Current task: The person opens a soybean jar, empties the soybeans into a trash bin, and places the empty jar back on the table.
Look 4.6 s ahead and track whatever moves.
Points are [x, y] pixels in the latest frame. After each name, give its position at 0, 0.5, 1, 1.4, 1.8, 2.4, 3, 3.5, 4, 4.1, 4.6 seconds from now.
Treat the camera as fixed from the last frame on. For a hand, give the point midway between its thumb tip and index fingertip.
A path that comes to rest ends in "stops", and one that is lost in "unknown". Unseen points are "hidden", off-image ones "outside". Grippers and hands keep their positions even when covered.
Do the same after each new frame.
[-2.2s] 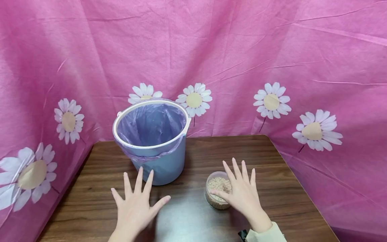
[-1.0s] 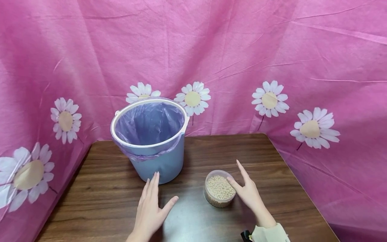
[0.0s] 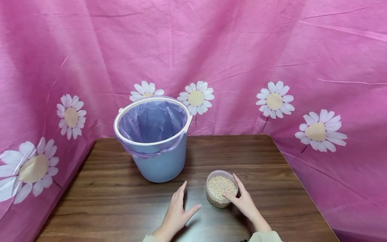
clear plastic soybean jar: [220, 191] [221, 191] [220, 191] [220, 191] [219, 189] [218, 187] [212, 188] [210, 190] [211, 196] [209, 194] [206, 190]
round translucent plastic lid: [221, 185] [222, 186] [222, 186] [222, 186] [221, 185] [219, 181] [212, 183] [210, 185] [211, 188] [210, 188] [207, 184]
left hand: [196, 195] [211, 197] [217, 197] [217, 197] [216, 196] [215, 189] [212, 190] [211, 191] [209, 193] [209, 192] [206, 190]
right hand: [234, 185] [232, 191] [231, 191] [231, 191] [229, 189] [228, 185] [222, 187] [219, 189] [222, 190] [222, 189] [217, 187]

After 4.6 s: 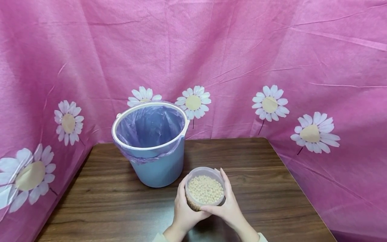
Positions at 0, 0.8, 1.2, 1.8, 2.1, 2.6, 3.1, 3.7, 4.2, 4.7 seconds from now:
clear plastic soybean jar: [204, 192] [201, 195] [198, 192] [187, 184] [180, 178] [171, 170] [155, 152] [142, 138] [137, 132] [137, 126]
round translucent plastic lid: [206, 187] [211, 181] [222, 175] [228, 176] [225, 180] [223, 187] [222, 191] [219, 191] [219, 194] [219, 195]
left hand: [205, 193] [203, 195] [198, 195] [187, 188] [179, 182] [169, 173] [154, 154] [140, 140] [135, 131] [135, 124]
right hand: [216, 189] [222, 183] [233, 179] [239, 179] [234, 183] [233, 190] [232, 194] [230, 194] [228, 195] [227, 200]

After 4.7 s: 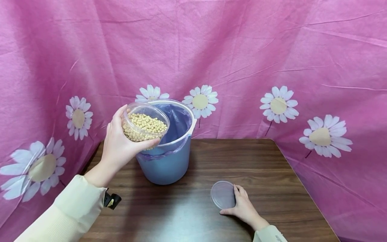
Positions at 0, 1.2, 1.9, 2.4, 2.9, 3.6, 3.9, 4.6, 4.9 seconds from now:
left hand: [143, 122] [143, 117] [147, 118] [149, 120] [152, 122] stops
right hand: [232, 200] [228, 156] [217, 121] [201, 114] [194, 115] [190, 117] stops

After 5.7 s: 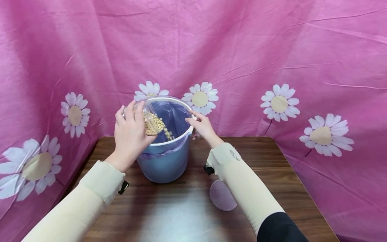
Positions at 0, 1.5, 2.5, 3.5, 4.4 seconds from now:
clear plastic soybean jar: [150, 120] [147, 118] [145, 117] [144, 115] [144, 112]

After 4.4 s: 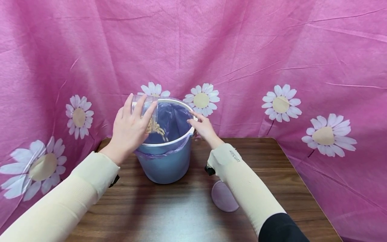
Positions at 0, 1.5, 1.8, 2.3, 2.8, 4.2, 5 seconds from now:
clear plastic soybean jar: [146, 114] [149, 110] [149, 110] [154, 112] [152, 111] [159, 111] [165, 125]
left hand: [154, 116] [155, 109] [156, 109] [162, 114] [160, 113] [160, 114] [164, 129]

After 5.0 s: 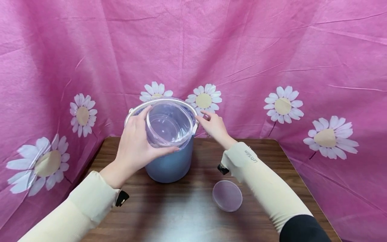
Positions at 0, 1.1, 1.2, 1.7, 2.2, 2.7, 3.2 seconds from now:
clear plastic soybean jar: [169, 124] [178, 158] [180, 161] [181, 174] [184, 185] [186, 194] [189, 198]
left hand: [167, 128] [176, 163] [177, 167] [179, 178] [182, 190] [186, 199] [189, 204]
right hand: [201, 113] [220, 110] [223, 110] [238, 114] [246, 129] [249, 147] [248, 159]

